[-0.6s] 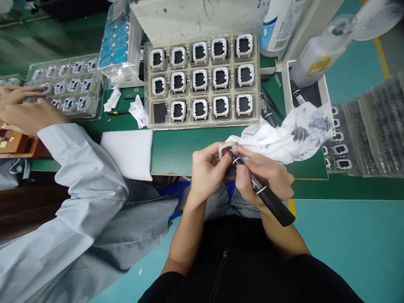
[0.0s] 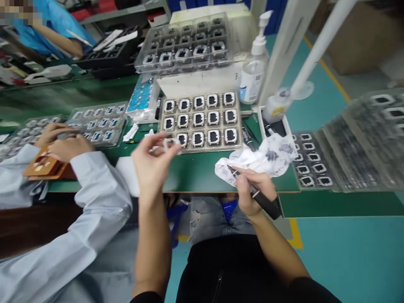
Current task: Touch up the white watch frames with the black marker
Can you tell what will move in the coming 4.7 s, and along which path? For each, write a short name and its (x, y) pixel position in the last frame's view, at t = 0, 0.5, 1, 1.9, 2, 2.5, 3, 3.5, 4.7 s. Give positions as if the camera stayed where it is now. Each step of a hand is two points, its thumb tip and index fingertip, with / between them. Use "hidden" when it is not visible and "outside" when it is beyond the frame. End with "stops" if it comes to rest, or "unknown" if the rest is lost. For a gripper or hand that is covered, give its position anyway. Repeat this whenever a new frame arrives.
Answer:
black marker: (254, 193) (252, 194) (255, 193) (244, 185) (245, 184) (245, 183) (242, 186) (239, 186) (247, 181)
white watch frame: (182, 140) (182, 140) (183, 139) (216, 166) stops
left hand: (184, 144)/(169, 139) (169, 138)/(163, 146) (185, 142)/(179, 141) (227, 165)/(223, 164) (227, 165)/(223, 164) (225, 163)/(223, 165) (221, 166)/(224, 164) (226, 169)/(223, 169) (228, 166)/(222, 164)
right hand: (237, 178)/(242, 179) (237, 180)/(239, 182) (239, 177)/(242, 180) (225, 172)/(227, 170) (225, 172)/(226, 170) (226, 172)/(227, 169) (223, 172)/(223, 170) (222, 174)/(219, 171) (227, 170)/(230, 172)

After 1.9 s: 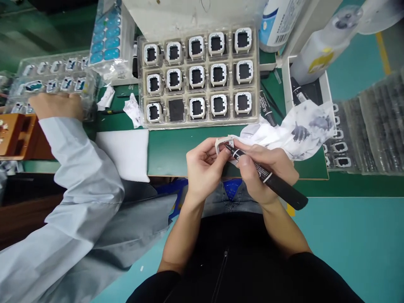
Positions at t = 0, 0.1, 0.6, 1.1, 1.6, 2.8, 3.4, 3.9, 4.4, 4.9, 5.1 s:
black marker: (266, 176) (267, 175) (268, 174) (261, 178) (258, 178) (271, 171) (266, 171) stops
left hand: (240, 147)/(233, 144) (240, 147)/(232, 144) (238, 145)/(232, 145) (231, 147)/(234, 145) (236, 150)/(231, 150) (242, 148)/(232, 145) (245, 147)/(233, 148) (241, 146)/(234, 148) stops
right hand: (237, 157)/(241, 155) (238, 157)/(240, 154) (239, 156)/(242, 153) (235, 157)/(236, 155) (233, 159)/(231, 156) (241, 154)/(246, 157) (239, 151)/(242, 154) stops

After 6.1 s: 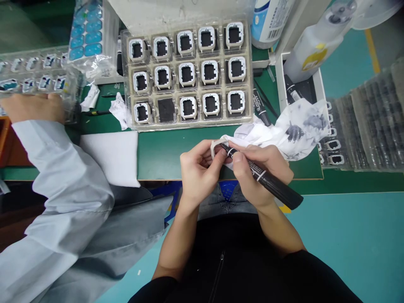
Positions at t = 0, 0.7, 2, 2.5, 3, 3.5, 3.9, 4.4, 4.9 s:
black marker: (260, 174) (261, 173) (263, 176) (265, 181) (261, 180) (279, 175) (271, 174) stops
white watch frame: (220, 149) (219, 150) (214, 149) (215, 149) (214, 151) (207, 145) (168, 107) stops
left hand: (230, 147)/(227, 149) (233, 150)/(226, 151) (231, 149)/(225, 140) (234, 150)/(224, 142) (233, 153)/(223, 143) (222, 141)/(214, 134) (166, 111)/(147, 90) (194, 101)/(182, 97) (161, 115)/(162, 106)
right hand: (233, 154)/(237, 157) (233, 155)/(235, 159) (232, 160)/(235, 152) (233, 164)/(235, 168) (230, 164)/(234, 158) (258, 153)/(263, 151) (247, 153)/(252, 151) (248, 154)/(253, 152) (244, 153)/(252, 150)

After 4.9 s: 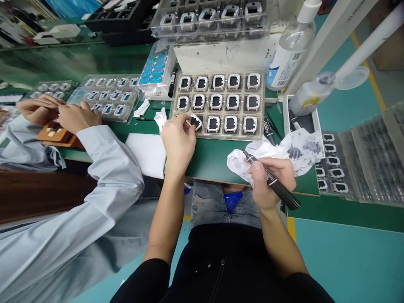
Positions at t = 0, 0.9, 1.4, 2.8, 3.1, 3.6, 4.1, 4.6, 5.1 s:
black marker: (271, 180) (268, 180) (269, 179) (262, 181) (262, 181) (260, 182) (254, 183) (261, 177) (262, 177)
white watch frame: (213, 124) (213, 124) (213, 124) (231, 158) stops
left hand: (190, 127)/(192, 121) (185, 126)/(185, 115) (214, 125)/(211, 124) (238, 159)/(238, 154) stops
right hand: (252, 162)/(258, 161) (250, 164)/(256, 163) (250, 164)/(256, 163) (241, 167)/(243, 164) (240, 166)/(244, 163) (239, 165)/(240, 166) (235, 166)/(234, 165) (239, 161)/(242, 163) (241, 161)/(244, 165)

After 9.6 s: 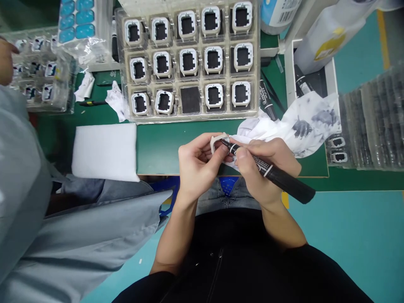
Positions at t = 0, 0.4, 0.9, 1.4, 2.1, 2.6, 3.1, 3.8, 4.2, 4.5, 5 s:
left hand: (236, 143)/(229, 139) (228, 144)/(228, 138) (228, 145)/(227, 138) (228, 145)/(227, 139) (229, 144)/(228, 140) (239, 150)/(228, 142) (233, 144)/(229, 141) (231, 145)/(229, 141) (233, 145)/(228, 141) (235, 144)/(228, 141) (236, 146)/(228, 140)

